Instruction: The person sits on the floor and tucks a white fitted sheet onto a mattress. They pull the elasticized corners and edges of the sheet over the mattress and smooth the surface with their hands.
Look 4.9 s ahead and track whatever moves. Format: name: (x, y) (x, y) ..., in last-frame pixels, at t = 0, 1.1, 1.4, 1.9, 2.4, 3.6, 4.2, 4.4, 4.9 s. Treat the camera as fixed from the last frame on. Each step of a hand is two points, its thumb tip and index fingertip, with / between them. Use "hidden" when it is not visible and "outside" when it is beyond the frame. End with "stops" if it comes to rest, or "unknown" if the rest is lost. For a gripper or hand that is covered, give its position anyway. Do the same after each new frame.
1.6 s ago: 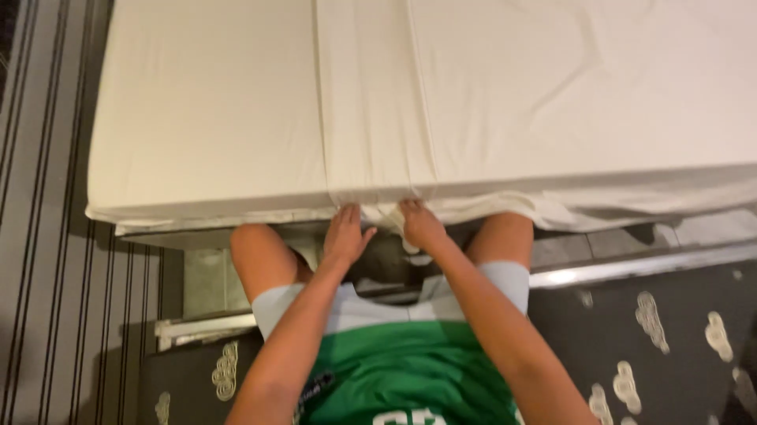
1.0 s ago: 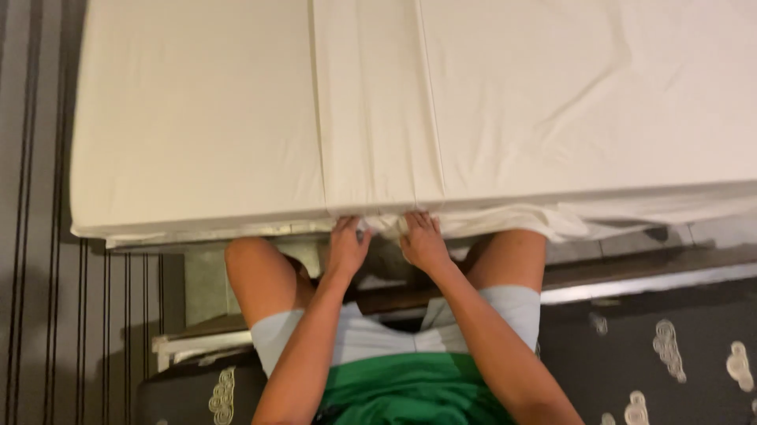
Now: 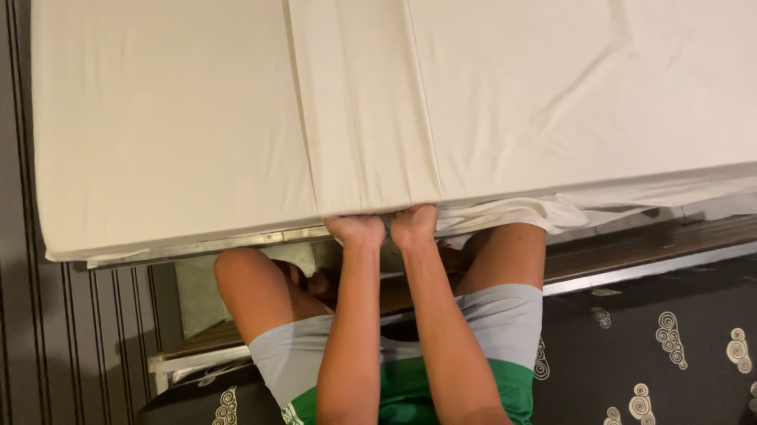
white bed sheet: (402, 109) (402, 92) (400, 99) (415, 100) (413, 95) (410, 79) (394, 96) (389, 96) (391, 88)
left hand: (319, 199)/(335, 185) (292, 203)/(337, 198) (298, 209)/(335, 201) (310, 216)/(343, 202) (313, 221)/(341, 203) (360, 244)/(355, 221) (370, 237)/(360, 214) (357, 244)/(348, 220) (283, 232)/(273, 220)
right hand: (414, 199)/(410, 188) (436, 196)/(415, 180) (440, 195)/(418, 180) (410, 249)/(399, 230) (404, 237)/(406, 216) (408, 243)/(412, 216) (404, 236)/(410, 209) (404, 240)/(405, 208) (321, 264)/(309, 236)

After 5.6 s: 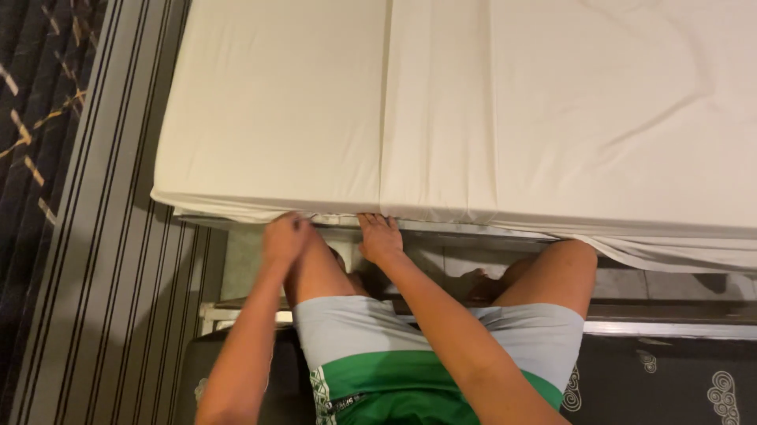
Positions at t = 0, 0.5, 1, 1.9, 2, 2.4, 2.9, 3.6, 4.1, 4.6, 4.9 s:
left hand: (307, 217)/(302, 215) (281, 219)/(273, 224) (276, 225)/(268, 217) (325, 229)/(331, 220) (348, 233)/(349, 217) (362, 222)/(350, 220) (368, 228)/(355, 214) (272, 226)/(266, 218) (261, 222)/(250, 215) (270, 234)/(282, 218) (276, 224)/(280, 218)
right hand: (361, 245)/(362, 214) (391, 259)/(392, 229) (423, 253)/(432, 219) (413, 253)/(427, 217) (412, 253)/(426, 217) (407, 253)/(423, 217) (408, 249)/(410, 216) (409, 253)/(412, 216) stops

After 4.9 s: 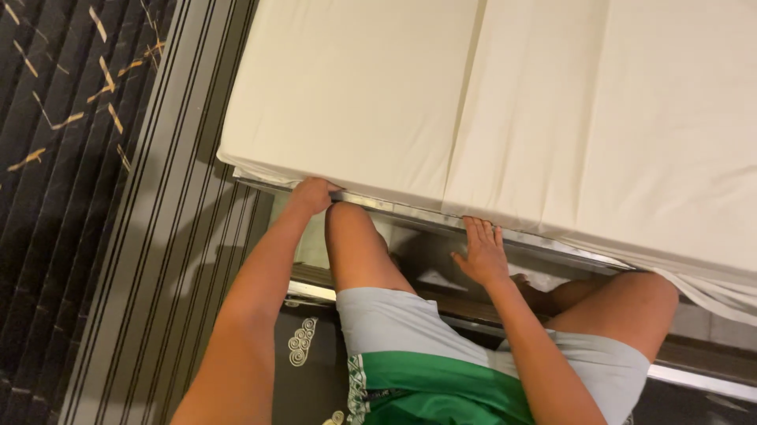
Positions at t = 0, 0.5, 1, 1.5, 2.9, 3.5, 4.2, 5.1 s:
left hand: (328, 197)/(333, 193) (372, 207)/(370, 207) (406, 219)/(399, 209) (426, 221)/(422, 209) (368, 210)/(361, 209) (293, 192)/(285, 186) (291, 208)/(290, 182) (351, 200)/(350, 200)

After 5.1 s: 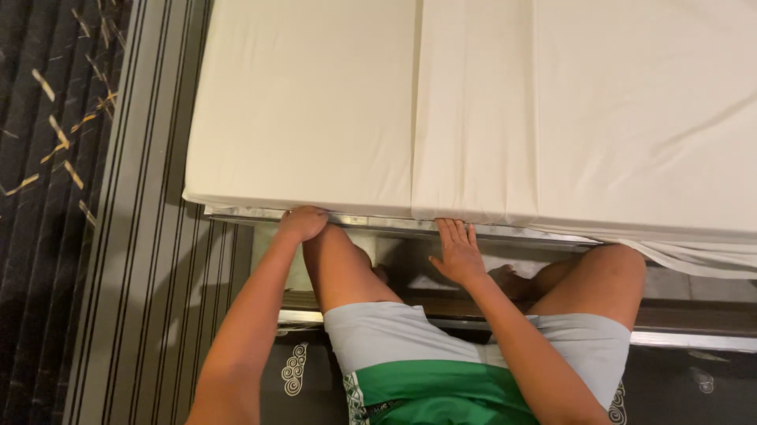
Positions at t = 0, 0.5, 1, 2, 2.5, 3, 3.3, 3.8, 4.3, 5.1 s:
white bed sheet: (497, 116) (511, 106) (514, 100) (513, 131) (512, 123) (526, 115) (526, 113) (526, 108) (524, 113) (529, 118)
left hand: (321, 216)/(321, 215) (367, 227)/(359, 226) (399, 235)/(396, 215) (458, 238)/(453, 226) (433, 220)/(425, 213) (419, 205)/(401, 196) (425, 201)/(413, 192) (418, 192)/(408, 191) (415, 193)/(412, 191) (422, 206)/(405, 199)
right hand: (431, 260)/(439, 218) (427, 252)/(435, 217) (444, 248)/(449, 229) (472, 252)/(478, 223) (501, 235)/(510, 224) (523, 229)/(535, 225) (522, 229)/(534, 221) (517, 228)/(518, 232) (520, 230)/(522, 237) (527, 232)/(523, 239)

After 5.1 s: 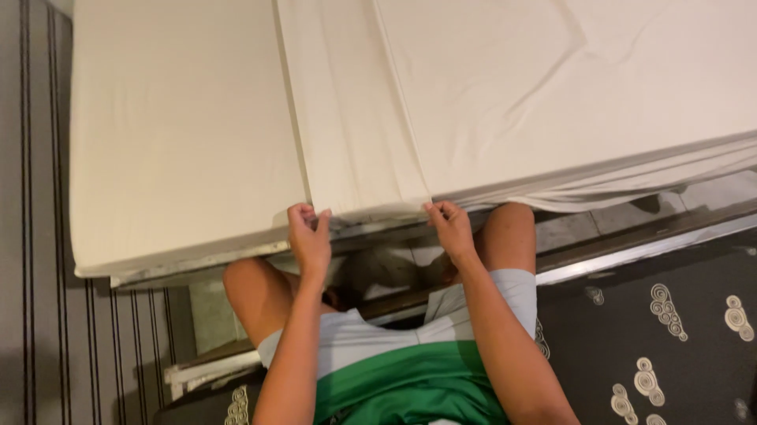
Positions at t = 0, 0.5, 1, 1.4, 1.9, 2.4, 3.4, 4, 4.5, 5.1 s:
white bed sheet: (396, 106) (398, 120) (388, 118) (413, 97) (447, 82) (431, 81) (398, 97) (406, 105) (402, 105) (397, 108)
left hand: (327, 211)/(309, 209) (379, 234)/(377, 220) (370, 236)/(359, 220) (368, 256)/(358, 228) (373, 261)/(361, 239) (380, 259)/(370, 240) (394, 259)/(387, 227) (377, 248)/(352, 225) (379, 253)/(362, 230) (393, 250)/(382, 215)
right hand: (429, 208)/(429, 215) (410, 224)/(409, 214) (411, 223)/(417, 213) (414, 242)/(415, 217) (417, 244)/(420, 223) (408, 253)/(415, 222) (404, 257)/(409, 221) (412, 240)/(427, 209) (417, 246)/(417, 223) (410, 236)/(411, 228)

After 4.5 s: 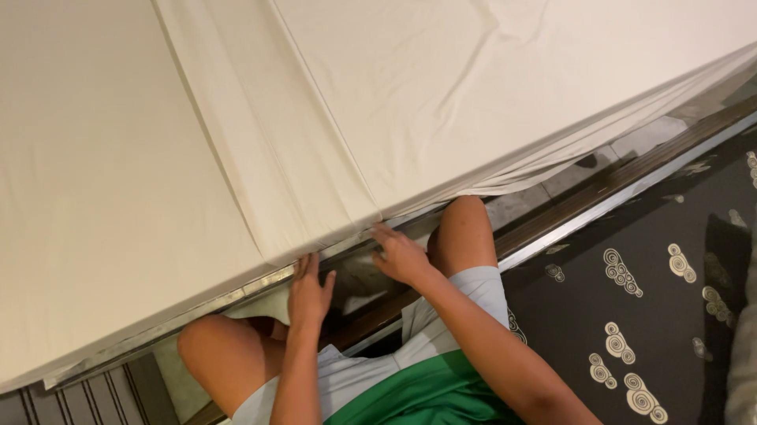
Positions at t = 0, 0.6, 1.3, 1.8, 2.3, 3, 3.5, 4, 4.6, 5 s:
white bed sheet: (331, 118) (328, 120) (325, 132) (333, 130) (305, 114) (271, 113) (266, 102) (278, 114) stops
left hand: (337, 273)/(316, 253) (353, 266)/(335, 232) (334, 256)/(330, 232) (334, 273)/(325, 243) (309, 247)/(306, 238) (176, 245)/(143, 233) (50, 302)/(10, 307) (185, 225)/(153, 202) (47, 314)/(4, 319) (206, 178)/(184, 154)
right hand: (374, 259)/(371, 235) (368, 248)/(367, 239) (360, 247)/(348, 230) (348, 267)/(342, 238) (332, 245)/(319, 233) (308, 217)/(306, 186) (305, 212)/(304, 185) (291, 208)/(288, 175) (290, 206)/(290, 173) (286, 205)/(285, 172)

